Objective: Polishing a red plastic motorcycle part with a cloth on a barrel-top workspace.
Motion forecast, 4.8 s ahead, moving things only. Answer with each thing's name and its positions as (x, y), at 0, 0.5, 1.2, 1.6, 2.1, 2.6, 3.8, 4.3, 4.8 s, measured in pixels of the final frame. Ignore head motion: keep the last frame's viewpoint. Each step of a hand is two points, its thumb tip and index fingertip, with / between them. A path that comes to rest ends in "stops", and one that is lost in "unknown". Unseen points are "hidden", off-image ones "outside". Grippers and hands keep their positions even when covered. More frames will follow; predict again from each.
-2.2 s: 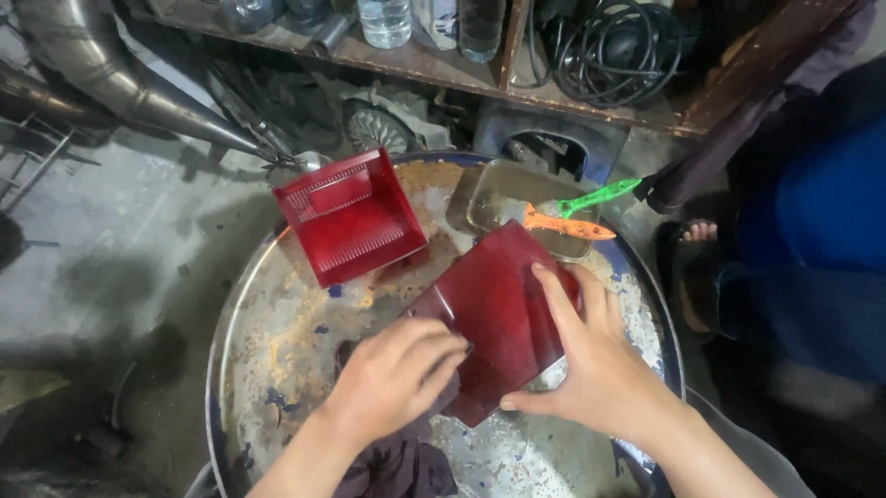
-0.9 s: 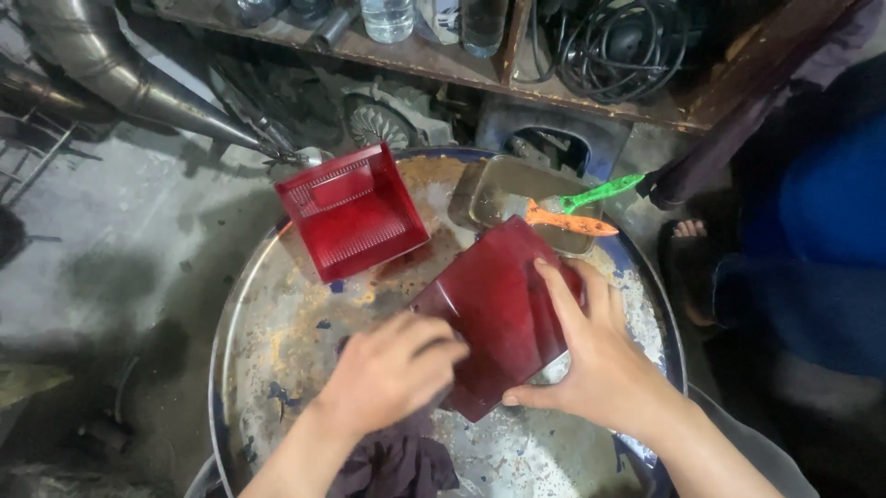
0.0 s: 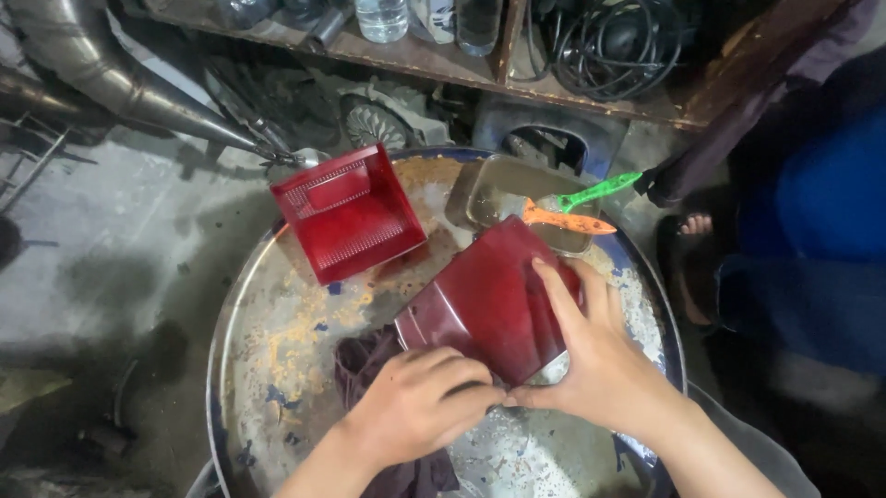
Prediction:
left hand: (487, 392)/(495, 393) (484, 383)/(489, 390) (456, 350)/(453, 344) (456, 365)/(466, 350) (461, 360)/(462, 343) (453, 342)/(452, 336) (473, 355)/(464, 363) (479, 363)/(469, 367) (442, 323)/(431, 317)

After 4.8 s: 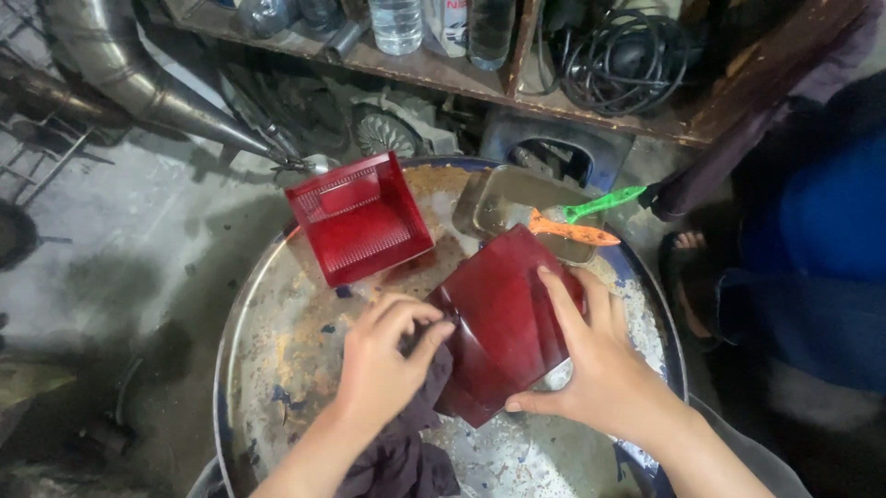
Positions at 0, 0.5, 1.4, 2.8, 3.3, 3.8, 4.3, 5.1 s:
left hand: (448, 327)/(438, 321) (465, 341)/(472, 323) (462, 367)/(483, 333) (474, 378)/(505, 364) (474, 378)/(502, 364) (477, 361)/(494, 349) (462, 356)/(481, 340) (471, 364)/(496, 352)

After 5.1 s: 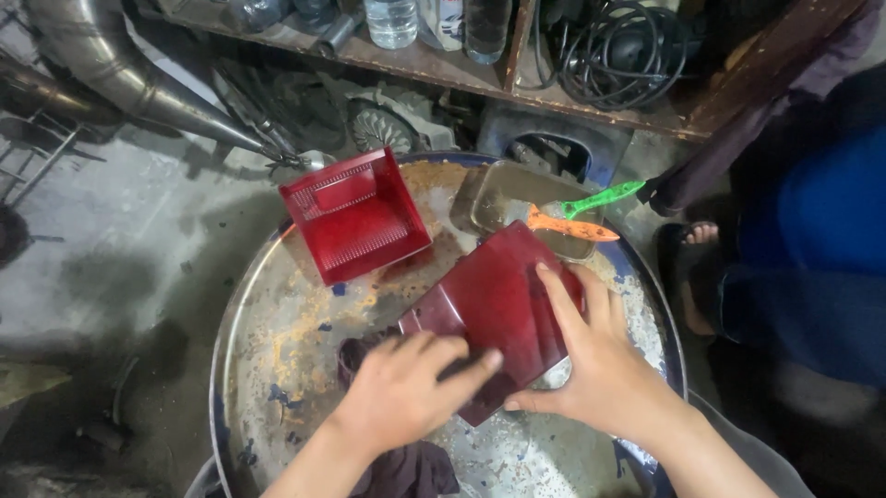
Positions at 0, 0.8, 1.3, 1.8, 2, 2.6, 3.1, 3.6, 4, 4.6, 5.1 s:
left hand: (470, 364)/(495, 352) (472, 384)/(507, 374) (474, 368)/(500, 352) (466, 355)/(488, 337) (476, 367)/(496, 344) (459, 360)/(499, 339) (450, 352)/(495, 345) (471, 349)/(476, 334) (482, 372)/(494, 361) (451, 336)/(458, 329) (463, 339)/(463, 331)

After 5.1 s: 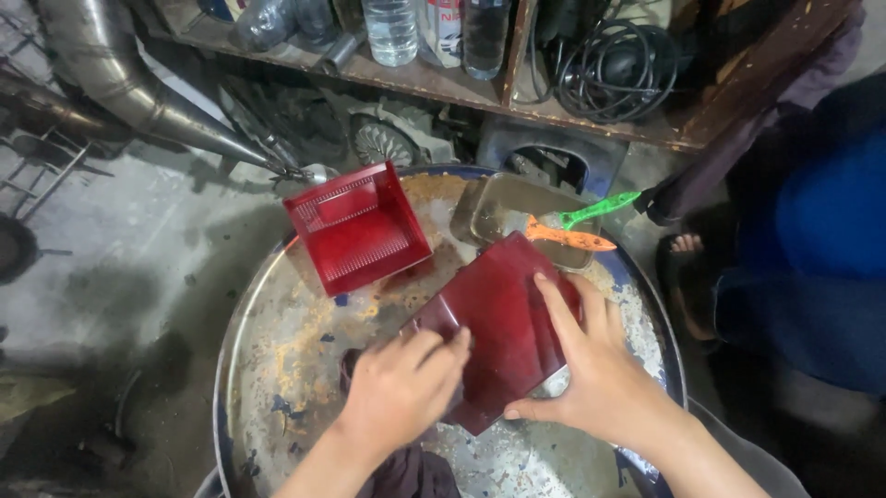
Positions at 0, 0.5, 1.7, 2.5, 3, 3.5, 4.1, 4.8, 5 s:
left hand: (463, 348)/(463, 340) (465, 357)/(477, 342) (456, 353)/(475, 334) (476, 394)/(509, 382) (473, 375)/(500, 357) (474, 368)/(486, 368) (439, 329)/(437, 329) (471, 362)/(479, 348) (474, 377)/(499, 358)

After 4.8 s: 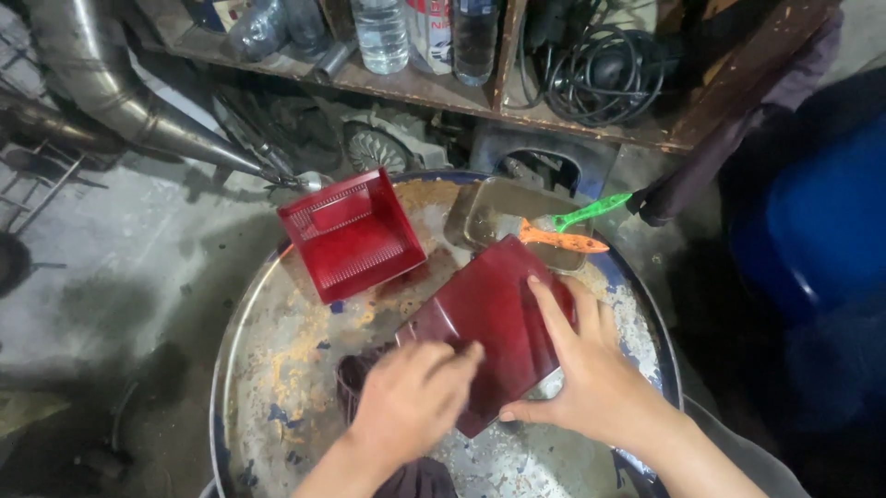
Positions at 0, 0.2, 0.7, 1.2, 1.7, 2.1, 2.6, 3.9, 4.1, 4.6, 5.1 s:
left hand: (467, 367)/(475, 352) (470, 382)/(495, 361) (468, 366)/(471, 339) (451, 359)/(465, 337) (440, 358)/(463, 326) (443, 372)/(483, 336) (447, 357)/(459, 332) (443, 381)/(437, 372) (468, 422)/(462, 415) (472, 412)/(459, 410) (441, 351)/(441, 338)

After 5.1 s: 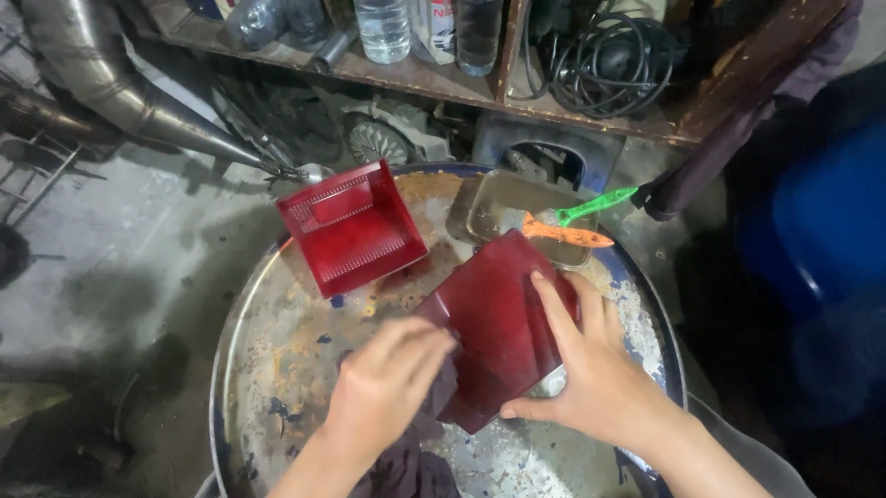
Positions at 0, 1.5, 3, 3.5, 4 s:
left hand: (444, 348)/(444, 335) (450, 355)/(439, 350) (467, 400)/(439, 343) (454, 353)/(447, 329) (444, 360)/(453, 352)

